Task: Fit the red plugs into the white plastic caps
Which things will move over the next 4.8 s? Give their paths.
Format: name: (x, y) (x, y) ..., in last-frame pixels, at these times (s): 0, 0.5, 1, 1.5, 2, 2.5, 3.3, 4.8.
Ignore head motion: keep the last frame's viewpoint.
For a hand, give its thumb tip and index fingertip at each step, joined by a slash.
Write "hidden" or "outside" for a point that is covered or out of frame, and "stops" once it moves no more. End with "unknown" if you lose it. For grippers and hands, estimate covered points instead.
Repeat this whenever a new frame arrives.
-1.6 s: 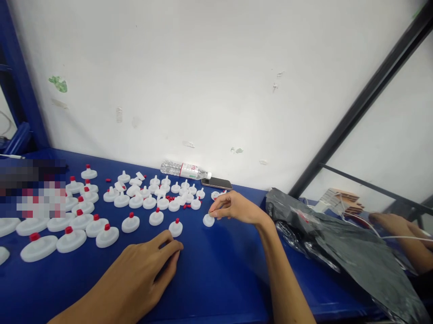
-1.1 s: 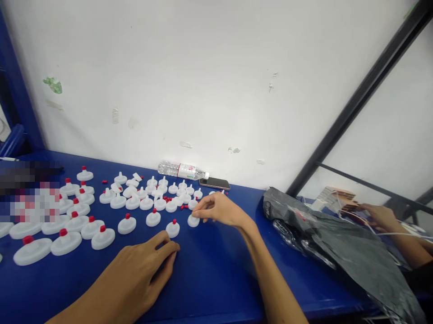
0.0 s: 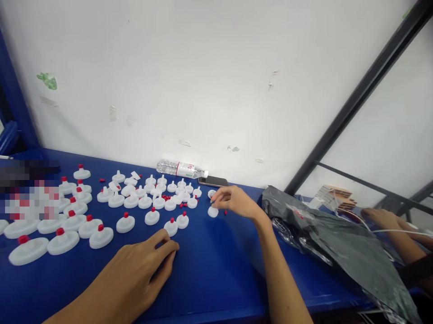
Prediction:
white plastic cap: (213, 212) (212, 214) (212, 214) (212, 214) (208, 221) (205, 261) (188, 236) (186, 237)
left hand: (171, 249)/(180, 252) (171, 248)/(178, 254) (172, 248)/(180, 254) (173, 252)/(181, 253) (172, 260)/(186, 254) (174, 272)/(200, 253) (181, 277)/(200, 248) (179, 268)/(198, 243)
right hand: (212, 205)/(212, 202) (224, 214)/(228, 213) (234, 231)/(235, 224) (228, 228)/(220, 223) (218, 220)/(210, 218) (202, 241)/(193, 241) (198, 225)/(191, 220) (186, 235)/(185, 228)

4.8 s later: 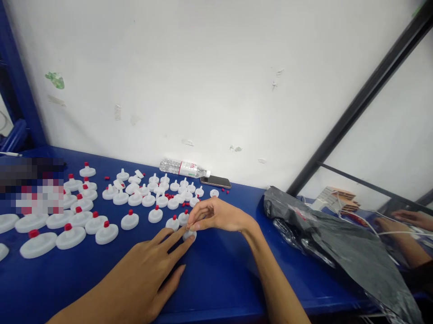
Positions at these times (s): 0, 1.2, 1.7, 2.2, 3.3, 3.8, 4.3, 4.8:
white plastic cap: (189, 235) (176, 225) stops
white plastic cap: (214, 193) (214, 193) (215, 193) (207, 196) hidden (214, 174) (195, 184) (191, 189)
left hand: (183, 265)/(201, 241) (175, 247)/(185, 228) (174, 244)/(185, 225) (175, 243)/(186, 226) (219, 197)/(218, 188) (220, 177)/(212, 176) (205, 186)/(200, 180) (204, 193)/(203, 185)
right hand: (190, 232)/(189, 226) (216, 209)/(221, 212) (213, 193)/(211, 194) (210, 195)/(209, 196) (228, 183)/(226, 185) (222, 182)/(221, 181) (205, 182)/(203, 182) (199, 184)/(198, 185)

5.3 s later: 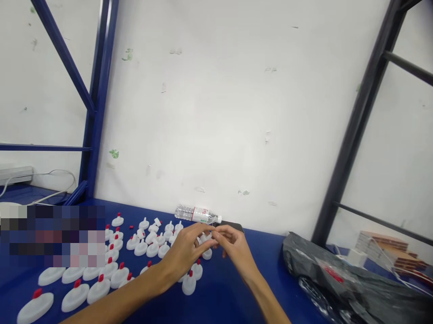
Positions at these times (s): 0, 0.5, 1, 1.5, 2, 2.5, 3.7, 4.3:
white plastic cap: (205, 238) (206, 238) (216, 264) (216, 264) (216, 270) (211, 270) stops
white plastic cap: (207, 254) (207, 254) (207, 254) (207, 254) (207, 254) (207, 254) (212, 237) (203, 235)
left hand: (216, 240)/(217, 234) (220, 239)/(217, 234) (206, 236)/(210, 241) (207, 241)/(212, 247) (205, 239)/(210, 244) (206, 239)/(211, 244) (218, 229)/(213, 232) (211, 228)/(209, 234)
right hand: (212, 232)/(211, 234) (213, 232)/(210, 235) (220, 243)/(222, 250) (216, 252)/(216, 257) (215, 261)/(216, 265) (211, 262)/(211, 265) (237, 239)/(240, 240) (232, 231)/(227, 228)

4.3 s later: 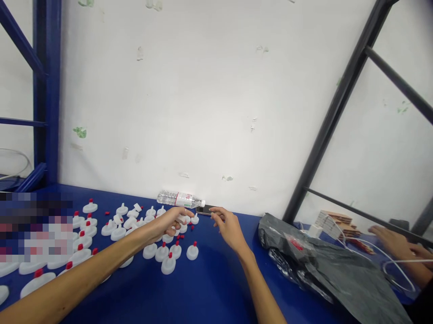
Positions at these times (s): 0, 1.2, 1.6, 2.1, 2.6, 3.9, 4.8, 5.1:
white plastic cap: (185, 219) (194, 222) (210, 238) stops
white plastic cap: hidden hidden hidden hidden (194, 221) (204, 219) stops
left hand: (193, 211)/(191, 217) (201, 230)/(204, 206) (186, 209)/(180, 210) (185, 223)/(179, 221) (200, 212)/(194, 218) (189, 229)/(186, 225) (192, 220)/(199, 221) (192, 221)/(202, 219)
right hand: (213, 213)/(209, 211) (197, 219)/(197, 218) (211, 234)/(211, 234) (207, 240)/(209, 236) (194, 225)/(196, 215) (201, 223)/(201, 217) (200, 222)/(197, 214) (201, 222)/(198, 214)

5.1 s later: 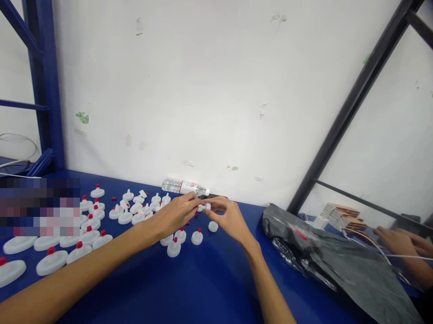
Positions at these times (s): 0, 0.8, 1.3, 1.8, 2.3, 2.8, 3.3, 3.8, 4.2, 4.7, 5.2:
white plastic cap: (207, 206) (203, 205) (205, 204) (194, 223) (193, 227) stops
white plastic cap: hidden hidden hidden hidden hidden hidden (200, 207) (210, 204) (208, 206) (202, 206) (205, 204)
right hand: (205, 210)/(202, 202) (205, 205)/(203, 202) (212, 197)/(207, 198) (220, 200)/(216, 202) (218, 201)/(214, 203) (221, 200)/(216, 202) (204, 207)/(203, 200) (211, 202)/(209, 201) (208, 206)/(207, 204) (203, 209)/(205, 203) (206, 205)/(206, 200)

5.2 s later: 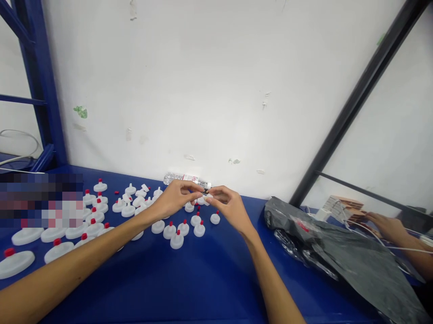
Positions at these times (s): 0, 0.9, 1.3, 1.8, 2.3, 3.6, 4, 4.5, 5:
white plastic cap: (207, 197) (221, 193) (227, 214) (225, 217) stops
white plastic cap: (189, 207) (189, 207) (189, 207) (189, 207) (189, 207) (191, 201) (192, 199) (198, 199) (203, 196)
left hand: (206, 194)/(204, 195) (200, 180)/(201, 182) (195, 179)/(197, 183) (196, 203)/(193, 198) (194, 207)/(192, 203) (198, 205)/(196, 201) (198, 202)/(199, 197) (200, 204)/(209, 193) (209, 202)/(209, 187)
right hand: (207, 198)/(208, 193) (217, 195)/(218, 187) (222, 205)/(226, 202) (220, 208)/(223, 205) (230, 201)/(232, 198) (229, 196)/(228, 193) (211, 197)/(211, 194) (205, 200)/(205, 199) (208, 191)/(207, 190)

